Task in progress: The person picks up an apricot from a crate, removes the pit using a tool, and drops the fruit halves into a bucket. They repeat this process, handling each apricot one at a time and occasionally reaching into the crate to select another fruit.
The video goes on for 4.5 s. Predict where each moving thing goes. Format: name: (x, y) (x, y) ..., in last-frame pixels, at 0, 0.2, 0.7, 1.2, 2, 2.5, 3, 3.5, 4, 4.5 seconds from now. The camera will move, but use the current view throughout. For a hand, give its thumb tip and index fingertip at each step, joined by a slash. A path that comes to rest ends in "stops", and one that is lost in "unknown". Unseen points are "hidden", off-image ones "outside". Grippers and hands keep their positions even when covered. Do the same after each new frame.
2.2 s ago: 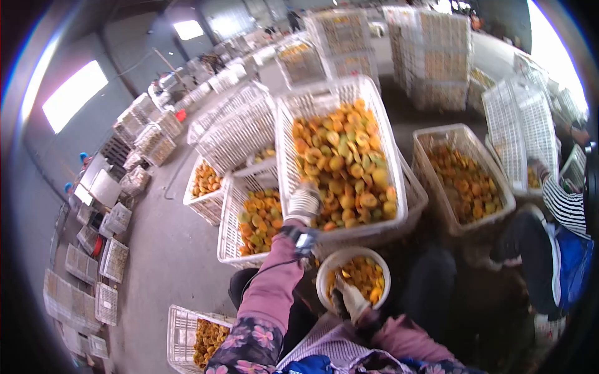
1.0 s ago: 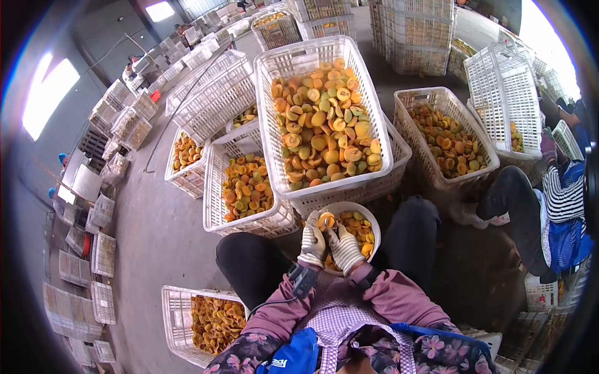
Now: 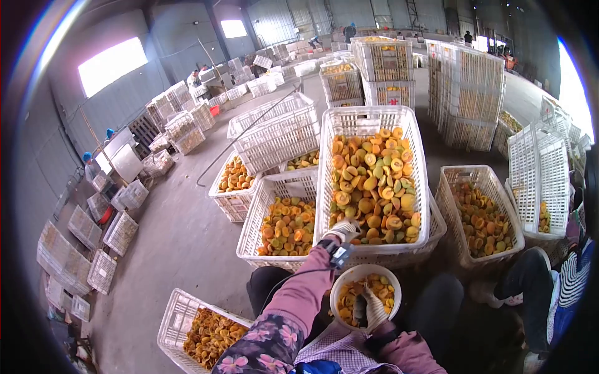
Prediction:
metal pitting knife: (359, 305) (359, 306) (361, 309) (360, 298) (355, 290) (354, 295) (357, 297) (354, 299) (352, 308) (360, 291)
greenish apricot half: hidden hidden hidden (359, 255) (355, 277) (354, 282) (357, 284) (357, 287) hidden hidden
left hand: (354, 230)/(355, 226) (352, 240)/(346, 228) (355, 239)/(348, 225) (354, 242)/(358, 243) (347, 272)/(354, 267) (359, 282)/(359, 276) (353, 274)/(359, 278) (361, 279)/(362, 280) (344, 221)/(350, 223) (350, 243)/(343, 234)
right hand: (366, 285)/(362, 300) (365, 286)/(361, 301) (364, 290)/(360, 303) (361, 290)/(358, 285) (357, 287)/(362, 284) (354, 292)/(357, 294) (349, 299)/(351, 293) (347, 300)/(343, 294) (350, 298)/(349, 301) (357, 296)/(364, 294)

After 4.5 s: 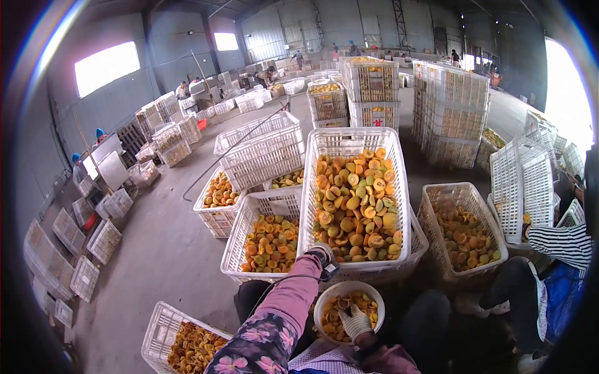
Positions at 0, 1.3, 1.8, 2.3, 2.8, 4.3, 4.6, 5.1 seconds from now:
metal pitting knife: (343, 307) (343, 301) (339, 307) (335, 308) (332, 314) (350, 289) (344, 299) (344, 303)
orange apricot half: hidden (342, 295) (336, 298) (333, 299) (336, 307) hidden hidden hidden
reddish apricot half: hidden hidden hidden hidden hidden (346, 286) (338, 299) (337, 299)
left hand: (333, 260)/(326, 252) (336, 287)/(346, 287) (331, 286)/(336, 287) (330, 287)/(331, 288) (343, 297)/(343, 298) (340, 280)/(343, 275) (335, 284)/(346, 291) (327, 283)/(339, 288)
right hand: (341, 312)/(348, 309) (343, 302)/(348, 300) (335, 311)/(348, 300) (331, 311)/(335, 306) (327, 318)/(326, 313) (347, 299)/(344, 295) (337, 305)/(341, 299) (336, 312)/(344, 307)

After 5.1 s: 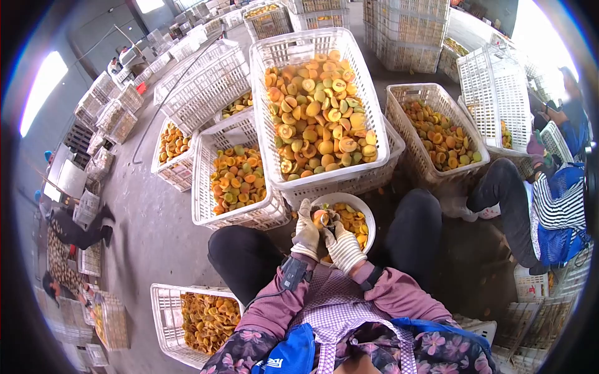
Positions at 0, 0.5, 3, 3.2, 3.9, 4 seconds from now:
metal pitting knife: (330, 221) (327, 230) (335, 234) (336, 224) (327, 232) (329, 232)
orange apricot half: hidden hidden hidden (323, 179) (327, 217) (327, 216)
left hand: (305, 202)/(320, 204) (306, 205)/(319, 206) (308, 153)/(299, 147) (315, 173)/(318, 168) (314, 204)/(325, 209) (316, 206)/(325, 207)
right hand: (324, 232)/(331, 224) (324, 239)/(329, 227) (334, 220)/(330, 232) (334, 217)/(332, 214) (325, 236)/(326, 222) (327, 233)/(330, 218)

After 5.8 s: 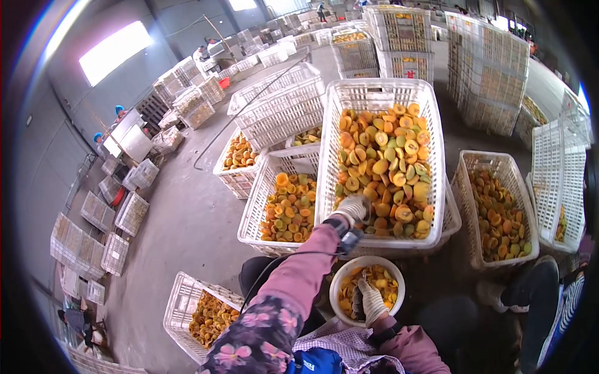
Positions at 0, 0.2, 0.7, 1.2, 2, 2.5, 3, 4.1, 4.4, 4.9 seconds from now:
metal pitting knife: (358, 297) (360, 297) (372, 275) (363, 282) (347, 295) (358, 288) (377, 270) (359, 285) (367, 285) (369, 278)
orange apricot half: hidden hidden (373, 261) (367, 268) (363, 284) hidden hidden hidden hidden hidden
orange apricot half: hidden hidden hidden hidden hidden hidden hidden hidden (384, 220) (369, 265)
left hand: (361, 204)/(361, 202) (364, 220)/(361, 213) (364, 246)/(377, 250) (359, 244)/(371, 262) (367, 254)/(371, 264) (365, 222)/(360, 210) (375, 246)/(382, 243) (355, 203)/(352, 195) (384, 214)/(385, 210) (360, 257)/(369, 250)
right hand: (361, 280)/(357, 290) (365, 278)/(362, 287) (371, 275)/(375, 272) (363, 279)/(369, 277) (343, 291)/(340, 291) (361, 278)/(352, 288) (373, 275)/(376, 273) (361, 276)/(353, 282) (372, 271)/(368, 274) (366, 284)/(368, 278)

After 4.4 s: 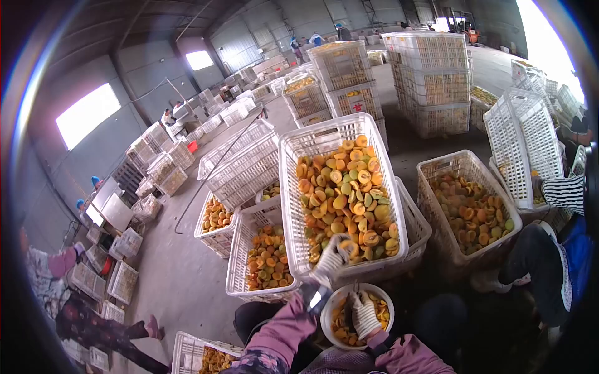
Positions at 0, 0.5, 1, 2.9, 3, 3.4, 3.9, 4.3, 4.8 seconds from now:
metal pitting knife: (350, 309) (348, 301) hidden (337, 329) (336, 329) (344, 310) (360, 293) (350, 305) (341, 323)
orange apricot half: (348, 248) (346, 291) (346, 296) (340, 293) (311, 264) hidden hidden hidden hidden
orange apricot half: hidden hidden hidden hidden hidden hidden (361, 280) (351, 295) (349, 306)
left hand: (346, 242)/(348, 239) (335, 285)/(343, 278) (349, 301)/(351, 291) (327, 279)/(333, 276) (321, 267)/(321, 259) (339, 246)/(340, 233) (344, 272)/(353, 268) (338, 277)/(349, 284) (355, 288)/(351, 297)
right hand: (351, 295)/(348, 299) (346, 307)/(348, 301) (338, 316)/(348, 304) (335, 319)/(330, 325) (339, 316)/(332, 326) (343, 303)/(339, 313) (358, 294)/(357, 292) (345, 305)/(350, 302) (339, 314)/(338, 317)

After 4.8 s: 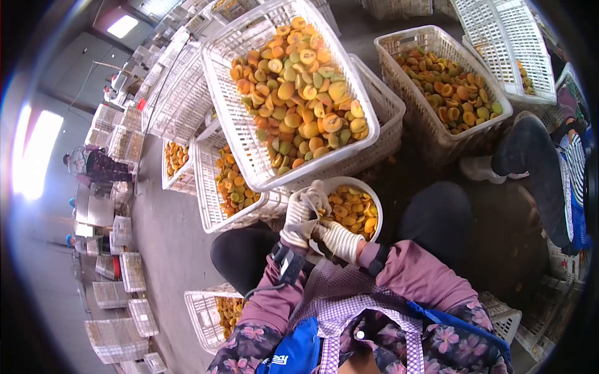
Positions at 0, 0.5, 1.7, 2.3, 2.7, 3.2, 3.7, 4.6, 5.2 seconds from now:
metal pitting knife: (318, 234) (322, 223) (326, 216) (321, 244) (317, 255) (332, 236) (332, 231) (335, 218) (327, 216)
orange apricot half: hidden hidden (314, 199) (315, 216) (308, 220) hidden hidden hidden hidden
orange apricot half: hidden hidden hidden hidden hidden hidden (290, 156) (321, 204) (316, 206)
left hand: (321, 188)/(321, 200) (311, 128)/(305, 124) (315, 200)/(313, 188) (310, 201)/(319, 199) (288, 201)/(301, 196) (348, 139)/(351, 117) (285, 155)/(287, 146) (309, 199)/(317, 192) (302, 191)/(320, 197)
right hand: (312, 224)/(315, 227) (320, 206)/(318, 220) (323, 217)/(318, 211) (315, 228)/(311, 228) (309, 241)/(312, 252) (333, 209)/(332, 225) (329, 208)/(327, 215) (330, 219)/(326, 208) (322, 225)/(320, 218)

